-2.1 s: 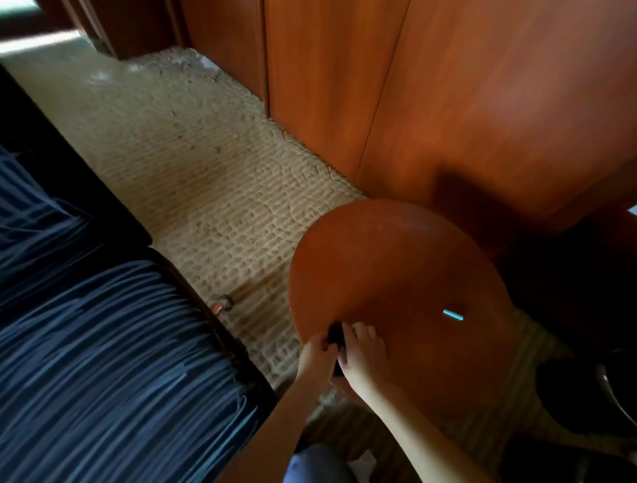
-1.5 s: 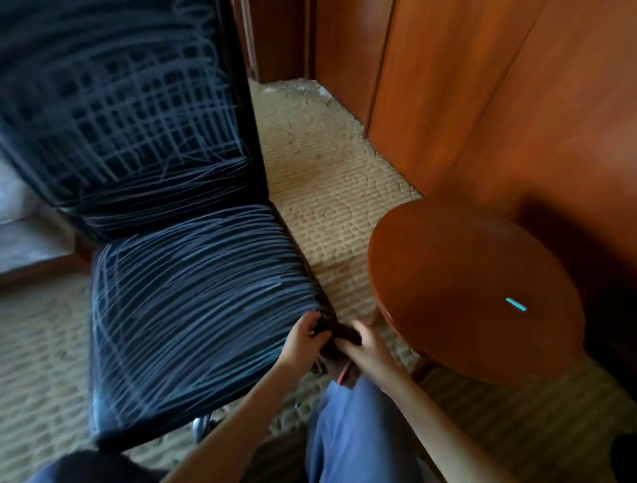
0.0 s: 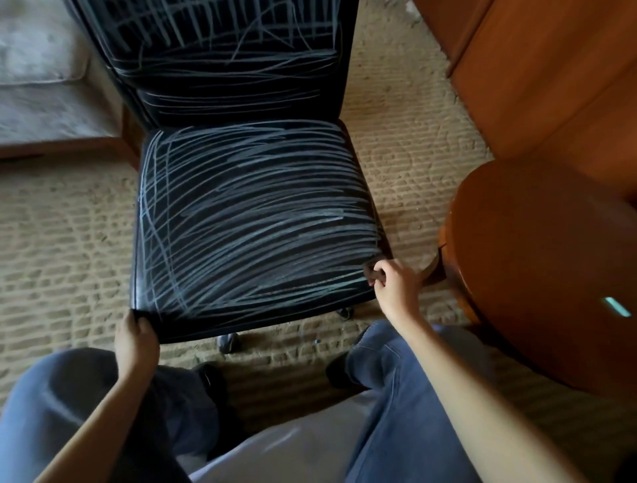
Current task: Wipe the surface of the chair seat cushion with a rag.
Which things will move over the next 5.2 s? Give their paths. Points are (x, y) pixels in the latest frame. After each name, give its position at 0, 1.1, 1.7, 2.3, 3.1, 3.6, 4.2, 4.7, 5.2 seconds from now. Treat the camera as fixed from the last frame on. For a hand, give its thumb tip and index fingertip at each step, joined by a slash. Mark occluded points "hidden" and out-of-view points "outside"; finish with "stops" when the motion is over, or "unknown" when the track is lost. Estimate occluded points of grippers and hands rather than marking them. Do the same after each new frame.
dark brown rag: (373, 273) (357, 263) (313, 299) (278, 330) (278, 287) (261, 282) (238, 304) (221, 293) (207, 305)
black swivel chair with chalk marks: (254, 189) (256, 190) (262, 191) (265, 191) (271, 188) (276, 186) (281, 184) stops
left hand: (140, 324)/(147, 326) (170, 328)/(146, 319) (177, 331)/(145, 320) (179, 330)/(144, 318) (159, 346)/(153, 322) (151, 350)/(145, 319) stops
right hand: (382, 284)/(376, 275) (367, 273)/(358, 264) (325, 316)/(315, 305) (299, 330)/(284, 328) (296, 286)/(284, 281) (283, 283)/(271, 278) (257, 306)/(246, 299) (241, 294)/(229, 290) (224, 298)/(218, 298)

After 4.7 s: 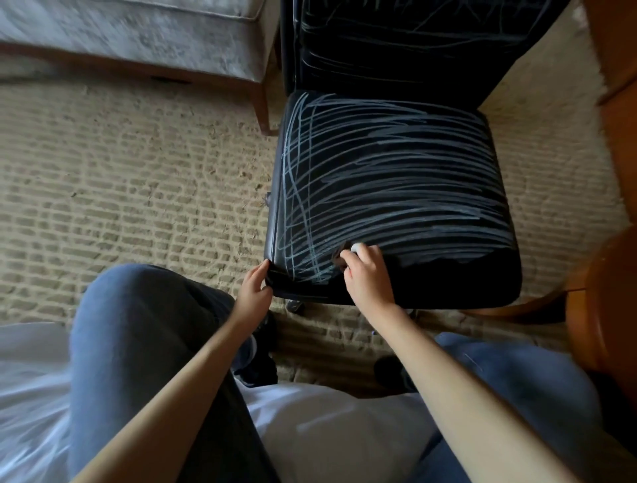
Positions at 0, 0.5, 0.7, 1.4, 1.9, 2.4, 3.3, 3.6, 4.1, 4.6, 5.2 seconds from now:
dark brown rag: (339, 259) (327, 266) (308, 288) (288, 272) (277, 280) (276, 295) (354, 274) (479, 257) (419, 256) (454, 251) (495, 242)
left hand: (264, 291)/(267, 261) (267, 291)/(268, 262) (264, 292)/(268, 263) (261, 290)/(271, 267) (260, 290)/(274, 264) (260, 290)/(274, 277) (332, 311)/(307, 279) (333, 308)/(302, 271) (327, 269)/(277, 227) (314, 265)/(276, 222) (411, 306)/(423, 269)
right hand: (358, 266)/(348, 259) (346, 265)/(336, 262) (321, 300)/(313, 296) (304, 271)/(298, 272) (287, 284)/(285, 283) (282, 299)/(285, 306) (373, 285)/(362, 279) (496, 260)/(493, 251) (435, 270)/(426, 261) (473, 267)/(460, 258) (513, 250)/(499, 238)

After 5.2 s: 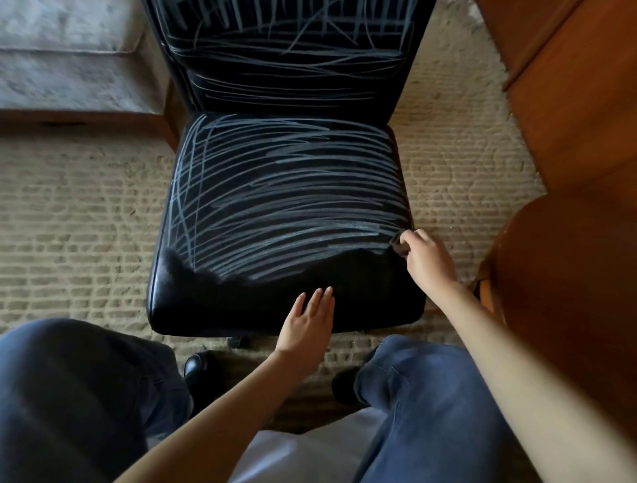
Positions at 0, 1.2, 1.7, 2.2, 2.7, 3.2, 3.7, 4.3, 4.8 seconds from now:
dark brown rag: (400, 246) (387, 265) (361, 264) (337, 273) (300, 283) (283, 287) (266, 283) (252, 261) (247, 249)
left hand: (325, 330)/(331, 289) (339, 315)/(357, 281) (341, 314)/(358, 281) (268, 331)/(279, 306) (238, 322)/(255, 305) (236, 326)/(254, 307) (189, 297)/(149, 269) (196, 300)/(156, 289) (208, 311)/(155, 279)
right hand: (417, 251)/(403, 242) (410, 267)/(389, 265) (376, 285)/(368, 267) (361, 289)/(345, 278) (325, 298)/(310, 293) (307, 294)/(289, 294) (282, 284)/(276, 286) (271, 265)/(260, 257) (264, 261)/(255, 253)

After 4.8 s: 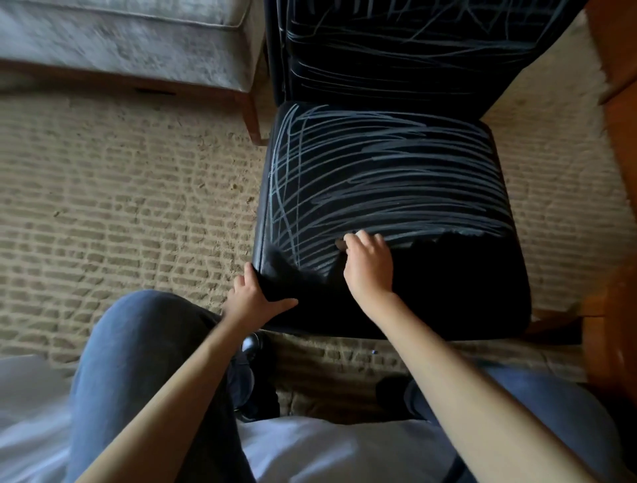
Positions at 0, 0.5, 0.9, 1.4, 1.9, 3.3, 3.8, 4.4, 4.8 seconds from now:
dark brown rag: (341, 245) (319, 247) (319, 235) (302, 229) (281, 226) (371, 248) (359, 246) (490, 265) (494, 250)
left hand: (296, 301)/(246, 260) (295, 308)/(249, 266) (294, 309)/(260, 283) (296, 310)/(259, 283) (295, 306)/(251, 270) (344, 267)/(295, 244) (332, 263)/(286, 232) (372, 255)/(358, 223) (440, 277)/(446, 255)
right hand: (357, 259)/(350, 250) (334, 262)/(327, 253) (331, 240)/(327, 237) (323, 241)/(312, 233) (299, 226)/(284, 221) (387, 261)/(377, 256) (369, 272)/(364, 261) (494, 253)/(496, 253) (518, 245)/(512, 238)

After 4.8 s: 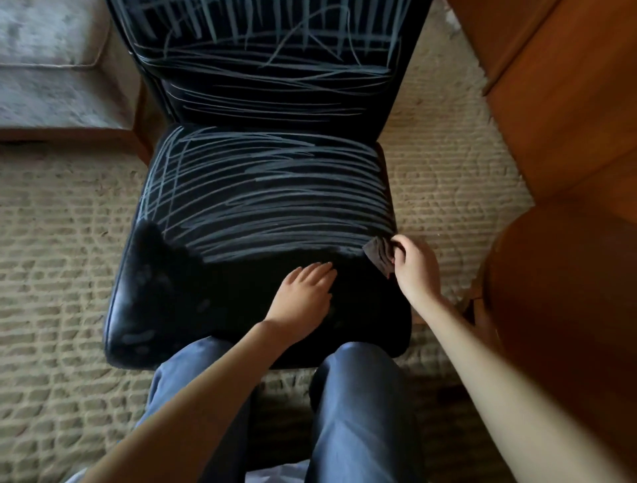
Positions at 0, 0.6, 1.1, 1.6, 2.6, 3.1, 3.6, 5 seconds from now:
dark brown rag: (381, 254) (289, 348) (385, 281) (359, 273) (325, 264) (308, 260) (275, 260) (199, 271)
left hand: (327, 294)/(333, 268) (268, 285)/(294, 269) (351, 292)/(359, 261) (343, 301)/(349, 286) (316, 315)/(328, 298) (311, 313)/(325, 299) (223, 299)/(226, 284) (124, 283)/(120, 267)
right hand: (398, 245)/(395, 239) (316, 359)/(302, 350) (404, 286)/(392, 274) (380, 287)/(368, 276) (341, 268)/(333, 266) (327, 264)/(319, 260) (298, 265)/(289, 260) (224, 268)/(215, 269)

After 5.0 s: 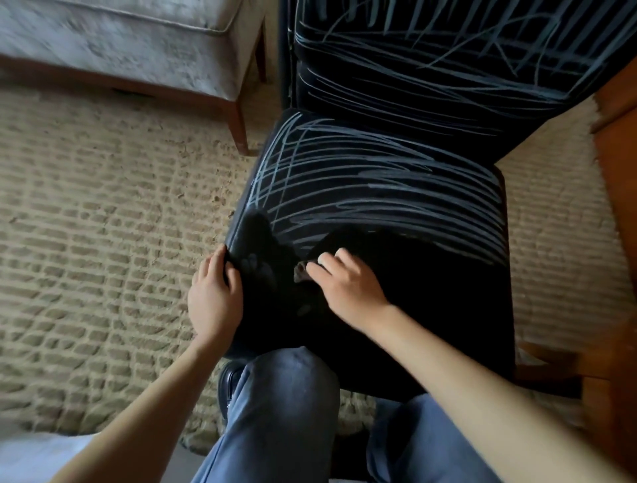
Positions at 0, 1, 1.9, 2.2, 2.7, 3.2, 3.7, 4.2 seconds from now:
dark brown rag: (303, 272) (276, 243) (237, 225) (230, 214) (344, 224) (382, 230) (417, 255) (466, 255)
black swivel chair with chalk marks: (378, 219) (374, 215) (372, 208) (371, 207) (376, 210) (380, 218) stops
left hand: (228, 266)/(223, 247) (227, 268)/(223, 248) (227, 273)/(224, 251) (225, 271)/(222, 248) (227, 273)/(222, 248) (227, 272)/(221, 248) (341, 272)/(351, 246) (393, 282)/(401, 263)
right hand: (329, 275)/(318, 273) (299, 240)/(293, 241) (257, 222)/(253, 227) (254, 212)/(246, 213) (355, 246)/(356, 239) (393, 253)/(394, 246) (428, 272)/(425, 270) (483, 271)/(479, 263)

